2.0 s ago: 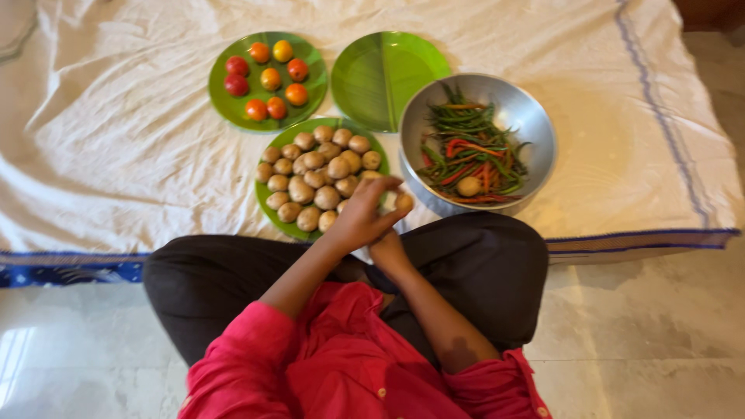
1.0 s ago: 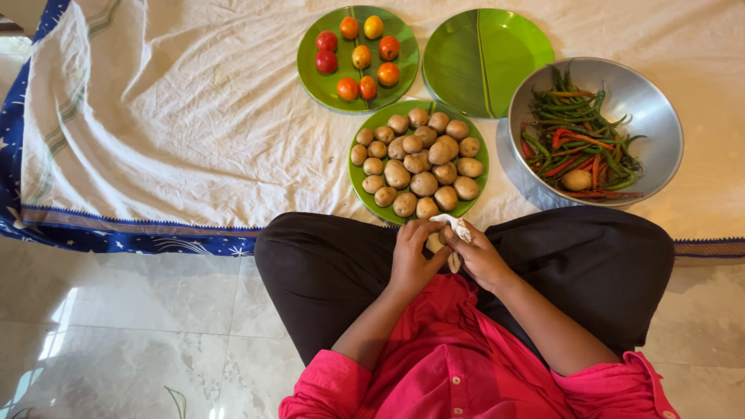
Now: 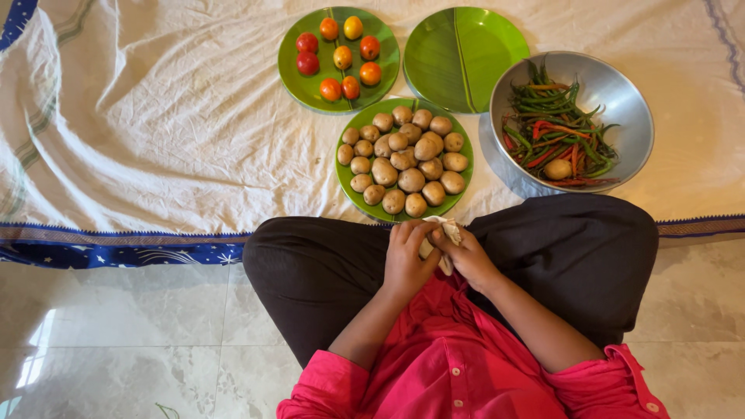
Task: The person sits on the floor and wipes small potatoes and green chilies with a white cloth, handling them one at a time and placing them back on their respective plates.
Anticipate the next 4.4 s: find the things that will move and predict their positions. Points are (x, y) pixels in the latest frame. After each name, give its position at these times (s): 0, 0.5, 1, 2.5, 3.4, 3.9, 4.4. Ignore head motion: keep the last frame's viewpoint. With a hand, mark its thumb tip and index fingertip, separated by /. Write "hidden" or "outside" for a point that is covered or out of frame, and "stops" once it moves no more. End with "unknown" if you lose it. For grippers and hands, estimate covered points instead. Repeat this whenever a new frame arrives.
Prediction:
right hand: (436, 234)/(427, 229) (442, 229)/(430, 239) (433, 236)/(424, 248) (441, 224)/(432, 216) (436, 233)/(430, 224) (446, 224)/(442, 228) (450, 223)/(438, 223)

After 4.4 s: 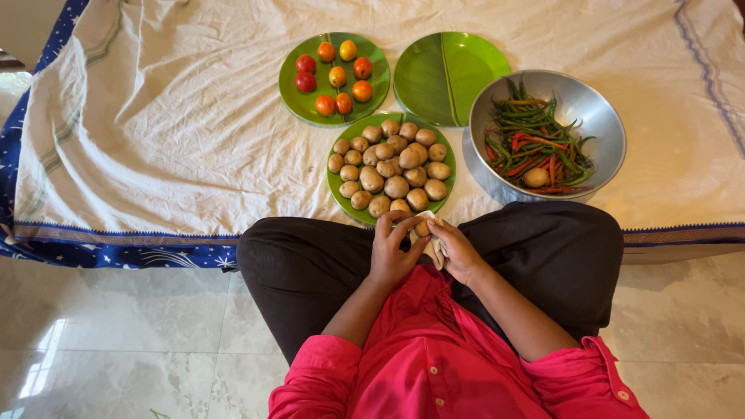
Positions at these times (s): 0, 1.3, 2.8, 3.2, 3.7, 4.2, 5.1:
small round potato: (423, 228) (417, 161) (427, 167) (426, 169) (417, 157) (417, 158) (415, 165)
white wiping cloth: (434, 239) (428, 169) (440, 183) (433, 188) (424, 170) (424, 169) (427, 179)
left hand: (425, 239)/(418, 218) (416, 166)/(413, 141) (419, 165)/(414, 140) (420, 164)/(407, 146) (417, 160)/(404, 138) (410, 162)/(404, 145) (414, 163)/(407, 138)
right hand: (431, 221)/(421, 222) (422, 161)/(413, 165) (445, 166)/(431, 173) (442, 167)/(428, 170) (435, 153)/(421, 161) (420, 165)/(416, 170) (427, 164)/(417, 170)

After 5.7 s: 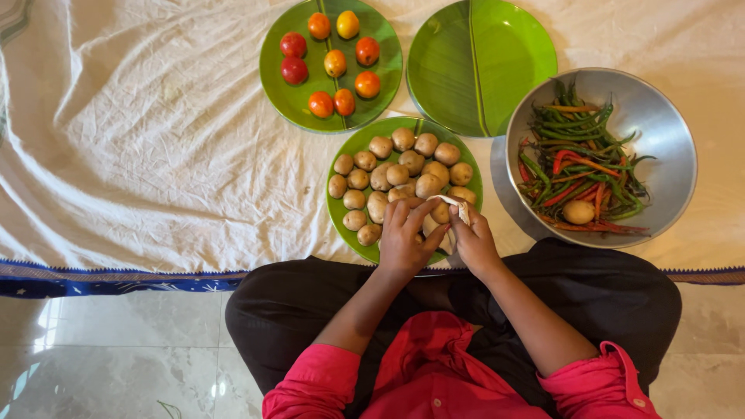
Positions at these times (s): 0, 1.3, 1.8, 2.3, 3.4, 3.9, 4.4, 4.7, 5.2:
small round potato: (441, 213) (433, 220) (433, 216) (436, 216) (436, 222) (337, 137) (348, 138) (356, 136) (356, 136)
small oval potato: (579, 212) (579, 212) (579, 212) (579, 212) (579, 212) (579, 212) (579, 212) (579, 212) (559, 221)
white wiping cloth: (449, 219) (442, 222) (434, 222) (442, 219) (449, 217) (447, 222) (443, 222) (432, 216) (418, 231)
left hand: (444, 226)/(435, 198) (441, 232)/(436, 207) (437, 228)/(434, 201) (438, 228)/(436, 204) (441, 235)/(431, 211) (344, 144)/(333, 128) (342, 144)/(336, 131) (388, 150)/(383, 127) (572, 220)/(580, 207)
right hand: (452, 209)/(441, 202) (441, 212)/(428, 205) (436, 215)/(428, 199) (447, 208)/(430, 204) (451, 204)/(438, 209) (464, 199)/(448, 197) (456, 201)/(441, 201) (439, 204)/(425, 201) (422, 229)/(408, 217)

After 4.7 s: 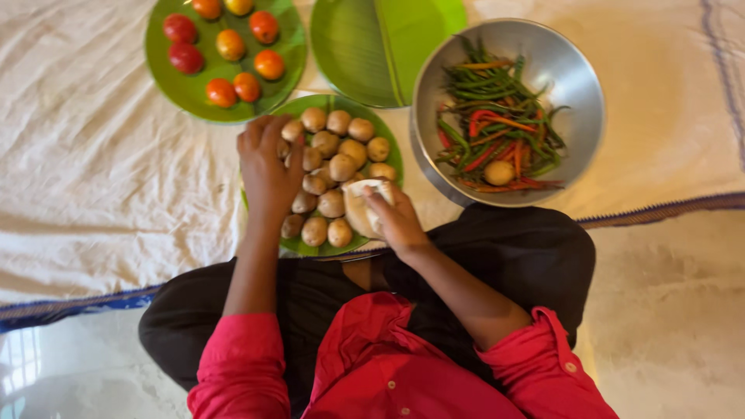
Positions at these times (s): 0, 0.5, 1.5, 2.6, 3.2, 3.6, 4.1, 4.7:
small oval potato: (499, 172) (479, 186) (418, 227) (369, 209) (365, 213) (364, 211) (373, 211) (374, 212)
white wiping cloth: (367, 205) (354, 223) (330, 229) (380, 222) (370, 223) (365, 226) (384, 210) (376, 219)
left hand: (303, 144)/(292, 119) (506, 188)/(511, 174) (424, 249)/(415, 215) (365, 241)/(346, 209) (357, 241)/(345, 214) (359, 240)/(346, 209) (371, 234)/(350, 206) (375, 234)/(355, 206)
right hand: (371, 191)/(359, 190) (355, 220)/(343, 210) (376, 215)/(355, 210) (384, 203)/(370, 205) (371, 210)/(362, 202) (382, 201)/(362, 199) (387, 196)/(375, 197) (386, 196)/(366, 200)

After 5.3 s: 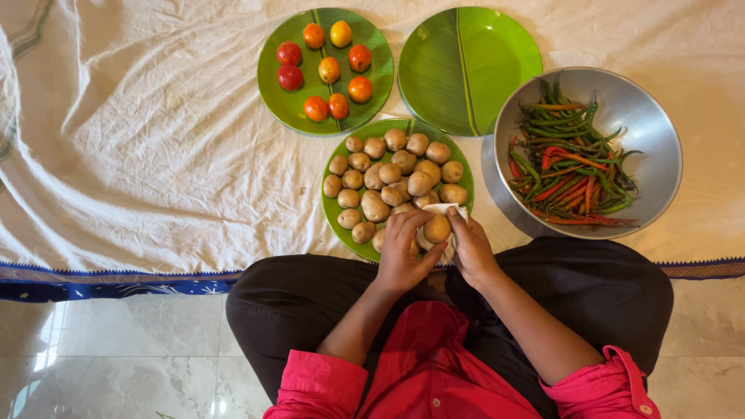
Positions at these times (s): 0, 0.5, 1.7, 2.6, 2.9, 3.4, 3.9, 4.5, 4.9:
left hand: (442, 245)/(431, 213) (437, 242)/(423, 211) (434, 242)/(422, 212) (426, 251)/(422, 219) (424, 247)/(411, 217) (427, 246)/(415, 222) stops
right hand: (454, 210)/(436, 211) (443, 220)/(428, 213) (442, 221)/(430, 210) (439, 223)/(427, 222) (444, 218)/(429, 216) (445, 216)/(432, 217) (444, 220)/(426, 219) (442, 223)/(429, 218) (431, 232)/(423, 218)

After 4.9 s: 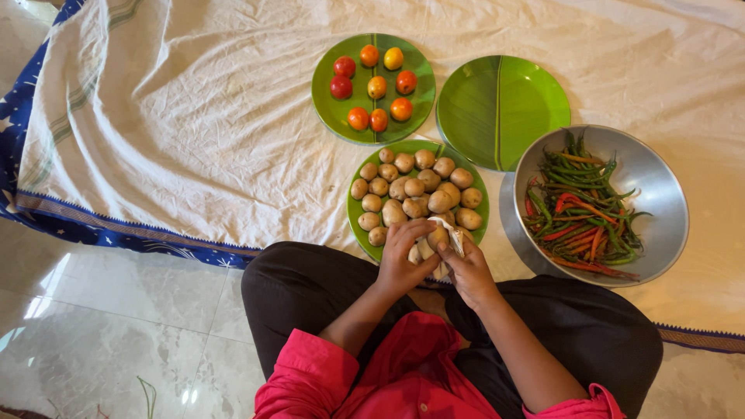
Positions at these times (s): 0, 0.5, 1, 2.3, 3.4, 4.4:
right hand: (443, 243)/(438, 230) (448, 241)/(441, 235) (457, 233)/(441, 229) stops

